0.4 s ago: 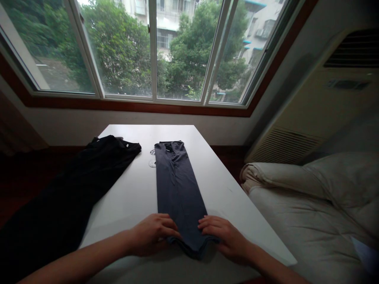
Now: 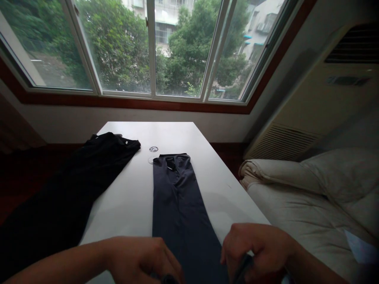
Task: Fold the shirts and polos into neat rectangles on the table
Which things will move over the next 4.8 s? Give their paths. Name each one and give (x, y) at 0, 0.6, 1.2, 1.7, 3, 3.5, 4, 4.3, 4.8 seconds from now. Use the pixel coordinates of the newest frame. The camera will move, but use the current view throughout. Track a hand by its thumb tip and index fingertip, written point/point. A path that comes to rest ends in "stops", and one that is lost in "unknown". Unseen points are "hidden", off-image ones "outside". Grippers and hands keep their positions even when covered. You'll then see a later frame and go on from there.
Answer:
gray shirt: (181, 217) (179, 196) (180, 197) (179, 202) (178, 214) (180, 213) (182, 222) stops
left hand: outside (160, 171)/(156, 161) (165, 185)/(165, 172) (162, 192)/(161, 182) (157, 259)/(158, 265) (172, 262)/(171, 253) (180, 221)/(179, 222) (173, 192)/(175, 180) outside/(202, 254)

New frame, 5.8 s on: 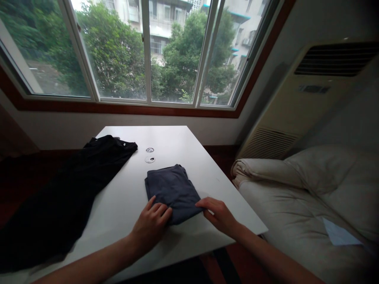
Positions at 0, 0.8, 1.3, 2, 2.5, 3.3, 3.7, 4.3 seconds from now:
gray shirt: (172, 192) (215, 191) (200, 123) (192, 141) (191, 141) (188, 139) stops
black polo shirt: (80, 181) (80, 181) (80, 181) (80, 181) (80, 181) (80, 181) (80, 181) (102, 188)
left hand: (165, 221)/(173, 212) (196, 140)/(195, 148) (192, 129)/(193, 130) (179, 168)/(182, 164) (171, 179)/(174, 170) (173, 184)/(174, 172) (147, 165)/(148, 159) (152, 176)/(150, 174)
right hand: (204, 209)/(196, 207) (226, 146)/(224, 146) unknown

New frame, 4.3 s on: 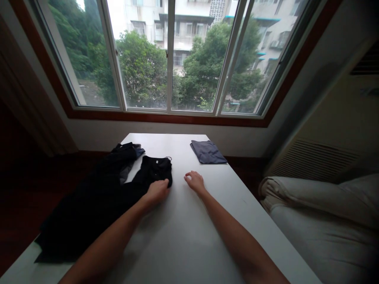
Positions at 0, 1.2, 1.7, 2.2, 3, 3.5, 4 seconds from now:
black polo shirt: (121, 197) (153, 192) (156, 195) (154, 190) (146, 191) (162, 189) (162, 190)
left hand: (169, 190)/(167, 187) (141, 169)/(143, 168) (157, 182)/(155, 175) (138, 170)/(141, 168) (120, 160)/(123, 156) (121, 167)/(123, 166) (138, 172)/(137, 173)
right hand: (185, 177)/(186, 176) (204, 173)/(204, 170) (196, 174)/(197, 165) (203, 171)/(200, 169) (189, 181)/(187, 180) (212, 171)/(209, 176) (187, 180)/(186, 172)

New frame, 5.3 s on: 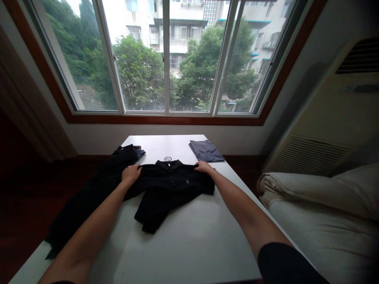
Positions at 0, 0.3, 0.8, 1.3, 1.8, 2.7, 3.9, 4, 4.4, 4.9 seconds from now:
black polo shirt: (167, 188) (163, 156) (164, 173) (166, 200) (168, 220) (170, 208) (168, 205) stops
left hand: (142, 167)/(141, 167) (118, 117)/(116, 116) unknown
right hand: (195, 169)/(195, 166) (208, 125)/(209, 124) unknown

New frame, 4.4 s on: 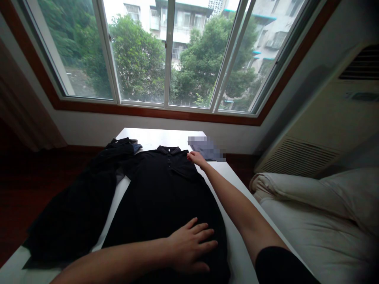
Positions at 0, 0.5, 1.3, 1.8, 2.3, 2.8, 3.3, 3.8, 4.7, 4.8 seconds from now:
black polo shirt: (167, 205) (169, 205) (169, 205) (176, 209) (174, 209) (172, 204) (172, 194) (172, 181) (176, 182) (176, 182)
left hand: (212, 275)/(220, 244) (195, 233)/(201, 213) (178, 177)/(177, 167) (180, 177)/(178, 167) (164, 166)/(160, 159) (164, 163)/(159, 156) unknown
right hand: (187, 155)/(187, 158) (183, 168)/(185, 161) (214, 203)/(206, 197) (245, 247)/(242, 251) (204, 184)/(202, 186) (179, 163)/(182, 157) (180, 156)/(183, 152) (180, 149)/(182, 146) (199, 201)/(193, 189) (202, 211)/(196, 194)

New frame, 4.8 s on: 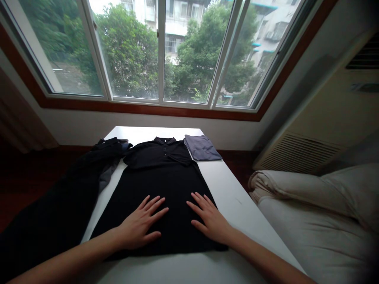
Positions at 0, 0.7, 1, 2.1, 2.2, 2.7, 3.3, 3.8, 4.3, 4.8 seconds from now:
black polo shirt: (163, 192) (162, 197) (163, 198) (161, 207) (161, 207) (161, 207) (161, 215) (161, 215) (171, 210) (173, 209)
left hand: (159, 237)/(170, 210) (151, 266)/(156, 259) (125, 255)/(138, 249) outside outside outside/(78, 281) (97, 283)/outside (163, 195)/(165, 194) (174, 161)/(170, 160) (172, 158)/(172, 158)
right hand: (193, 224)/(186, 203) (223, 253)/(210, 244) (238, 251)/(226, 245) (240, 261)/(237, 257) (242, 264)/(237, 259) (248, 273)/(239, 266) (228, 230)/(230, 235) (200, 176)/(203, 174) (204, 173)/(203, 173) (205, 173)/(203, 169)

